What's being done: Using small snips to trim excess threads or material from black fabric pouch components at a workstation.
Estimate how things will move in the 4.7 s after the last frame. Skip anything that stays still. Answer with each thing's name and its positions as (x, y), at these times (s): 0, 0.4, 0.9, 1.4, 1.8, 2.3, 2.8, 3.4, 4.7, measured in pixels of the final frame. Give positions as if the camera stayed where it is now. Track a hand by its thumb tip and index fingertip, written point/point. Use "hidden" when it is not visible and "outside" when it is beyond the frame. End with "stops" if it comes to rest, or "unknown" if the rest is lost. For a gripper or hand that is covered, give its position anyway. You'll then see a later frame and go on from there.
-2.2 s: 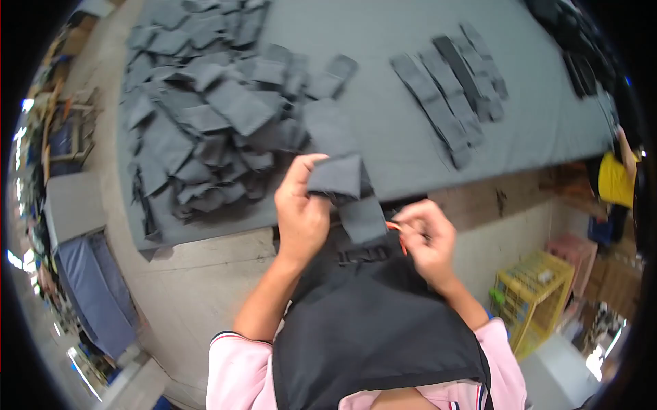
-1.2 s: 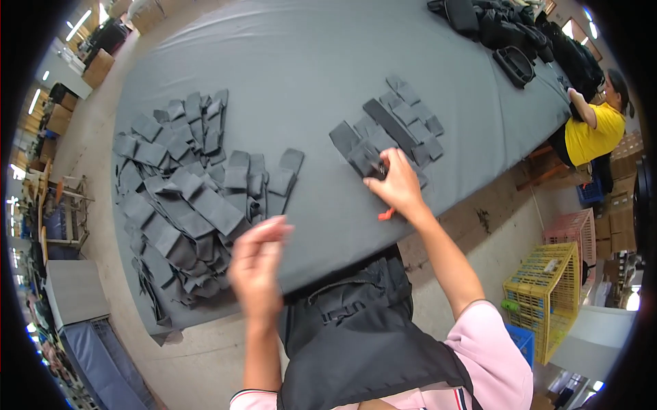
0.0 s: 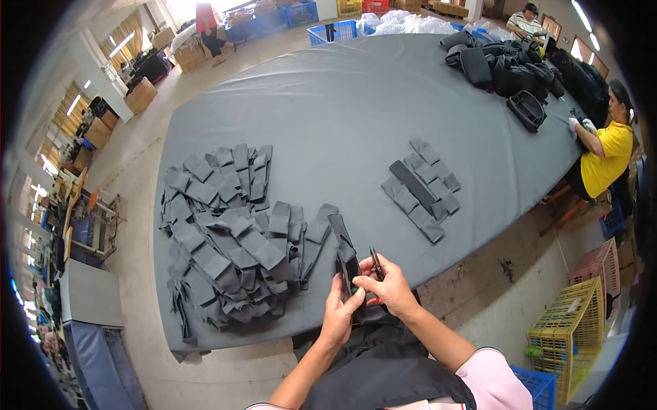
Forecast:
small black thread snips with orange cord: (377, 265) (360, 268) (373, 269) (380, 282) (359, 303) (388, 283) (357, 299) (355, 308) (365, 322)
dark gray fabric pouch strip: (347, 261) (339, 277) (352, 284) (354, 294) (344, 308) (349, 306) (344, 313) (346, 325) (343, 342)
left hand: (364, 290)/(355, 268) (342, 283)/(334, 270) (345, 290)/(343, 289) (340, 280)/(342, 291) (334, 282)/(340, 297) (329, 278)/(337, 297) (328, 281)/(338, 299) (341, 288)/(347, 307) (354, 301)/(366, 317)
right hand: (355, 282)/(359, 270) (364, 274)/(358, 258) (372, 282)/(361, 274) (368, 297)/(363, 278) (353, 302)/(345, 293) (365, 285)/(371, 282) (366, 305)/(358, 289) (372, 305)/(362, 298) (371, 327)/(359, 319)

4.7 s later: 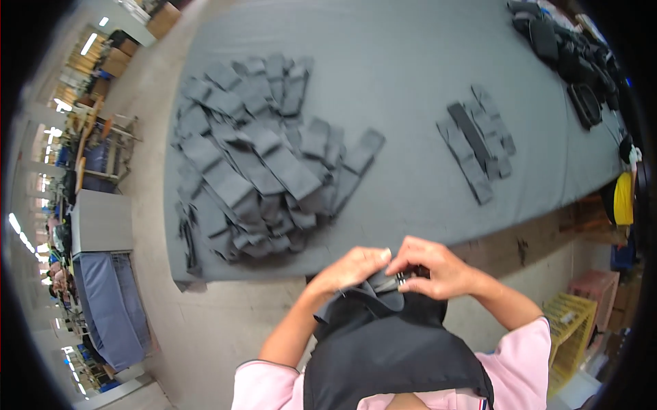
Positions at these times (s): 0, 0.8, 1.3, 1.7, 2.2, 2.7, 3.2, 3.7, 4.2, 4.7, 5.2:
small black thread snips with orange cord: (398, 280) (389, 265) (379, 280) (379, 277) (377, 280) (415, 288) (413, 269) (404, 270) (400, 261) (391, 262) (406, 241)
dark gray fabric pouch strip: (368, 296) (366, 277) (364, 290) (365, 288) (364, 289) (396, 254) (385, 240) (387, 243) (376, 241) (375, 240) (368, 238)
left hand: (389, 252)/(396, 270) (371, 231)/(373, 255) (375, 245)/(376, 268) (376, 244)/(376, 267) (376, 242)/(376, 268) (384, 263)/(379, 238) (380, 268)/(381, 236) (380, 274)/(383, 242) (384, 267)/(373, 235) (382, 264)/(370, 236) (368, 237)/(379, 233)
right hand: (403, 286)/(393, 274) (406, 268)/(399, 260) (404, 281)/(400, 276) (404, 281)/(393, 272) (399, 283)/(390, 275) (414, 276)/(407, 268) (418, 277)/(416, 260) (417, 275)/(416, 263) (410, 271)/(410, 258) (400, 269)/(402, 258) (392, 248)/(398, 231)

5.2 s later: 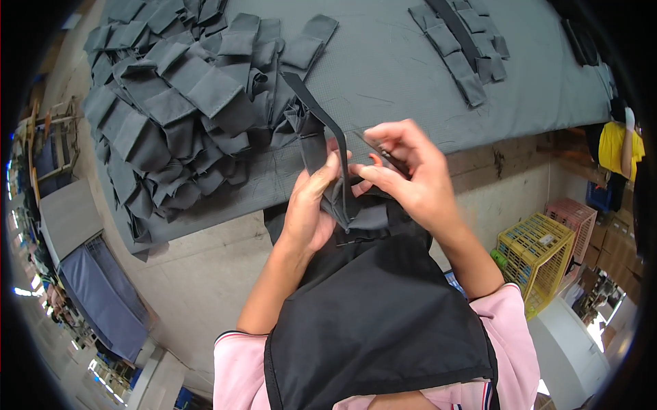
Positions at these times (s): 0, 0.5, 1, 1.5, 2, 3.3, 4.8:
small black thread snips with orange cord: (385, 156) (383, 208) (378, 219) (371, 215) (370, 190) (390, 196) (385, 153)
dark gray fabric pouch strip: (328, 154) (333, 149) (336, 154) (338, 157) (339, 154) (341, 163) (351, 177)
left hand: (329, 153)/(344, 145) (300, 136)/(348, 134) (303, 143)/(349, 139) (303, 146)/(350, 142) (308, 153)/(345, 142) (315, 158)/(340, 143) (324, 184)/(358, 163)
right hand: (365, 166)/(371, 142) (380, 214)/(388, 196) (378, 225)/(384, 212) (374, 224)/(379, 209) (371, 198)/(375, 180) (391, 199)/(394, 185) (383, 158)/(393, 144)

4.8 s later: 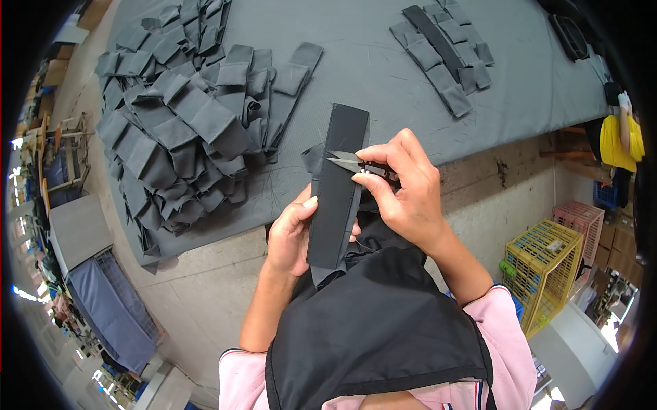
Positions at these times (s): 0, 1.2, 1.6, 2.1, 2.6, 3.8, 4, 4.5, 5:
small black thread snips with orange cord: (363, 167) (333, 220) (323, 222) (319, 222) (357, 197) (382, 155) (386, 161) (389, 171) (403, 165)
dark gray fabric pouch strip: (336, 192) (302, 180) (306, 180) (306, 181) (327, 196) (332, 209) (331, 217) (321, 233) (329, 183)
left hand: (309, 198)/(343, 179) (300, 172)/(314, 180) (308, 179)/(324, 185) (307, 178)/(328, 187) (283, 176)/(315, 156) (338, 183)/(340, 141) (329, 180)/(349, 146) (328, 203)/(363, 182) (349, 195)/(347, 154)
right hand: (362, 172)/(370, 158) (339, 224)/(335, 206) (330, 225)/(326, 213) (329, 226)/(325, 215) (333, 213)/(326, 194) (373, 161)/(376, 140) (375, 165)/(380, 143) (397, 179)/(388, 159) (398, 170)/(401, 151)

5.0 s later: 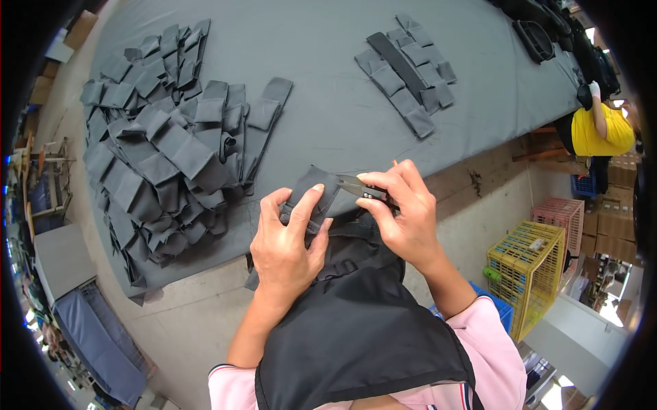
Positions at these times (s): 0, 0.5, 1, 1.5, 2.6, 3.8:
small black thread snips with orange cord: (370, 192) (356, 178) (358, 186) (348, 203) (342, 225) (334, 231)
dark gray fabric pouch strip: (303, 213) (323, 208) (301, 216) (307, 220) (308, 226) (301, 222)
left hand: (322, 223)/(317, 186) (344, 238)/(300, 166) (301, 203)/(312, 198) (312, 213)/(320, 209) (309, 222)/(310, 206) (297, 217)/(305, 202)
right hand: (365, 196)/(367, 180) (332, 179)/(335, 177) (346, 191)/(353, 172) (344, 209)/(344, 193) (335, 226)/(331, 209) (341, 238)/(339, 224)

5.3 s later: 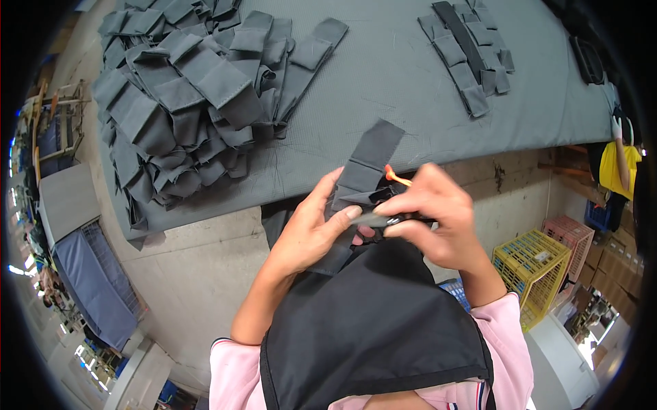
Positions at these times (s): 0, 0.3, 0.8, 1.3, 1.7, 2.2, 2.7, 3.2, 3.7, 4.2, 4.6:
small black thread snips with orange cord: (392, 220) (384, 177) (376, 172) (413, 180) (397, 172) (404, 172) (391, 214) (369, 215) (363, 220) stops
dark gray fabric pouch strip: (355, 195) (359, 189) (358, 186) (347, 182) (350, 184) (348, 184) (314, 135) (321, 138) (316, 135) stops
left hand: (359, 207)/(357, 171) (364, 206)/(351, 159) (351, 204)/(341, 158) (347, 193)/(350, 154) (351, 196)/(352, 158) (351, 193)/(350, 163) (302, 121)/(316, 111) (311, 119)/(321, 116) (303, 115)/(312, 109) (292, 115)/(306, 111) (294, 115)/(306, 112)
right hand: (393, 212)/(388, 193) (384, 183)/(387, 162) (378, 181)/(382, 159) (404, 185)/(413, 164) (396, 182)/(406, 160) (397, 178)/(400, 160) (388, 220)/(391, 200) (379, 224)/(376, 209) (370, 229)/(370, 211) (362, 230)/(363, 210) (365, 231)/(366, 211)

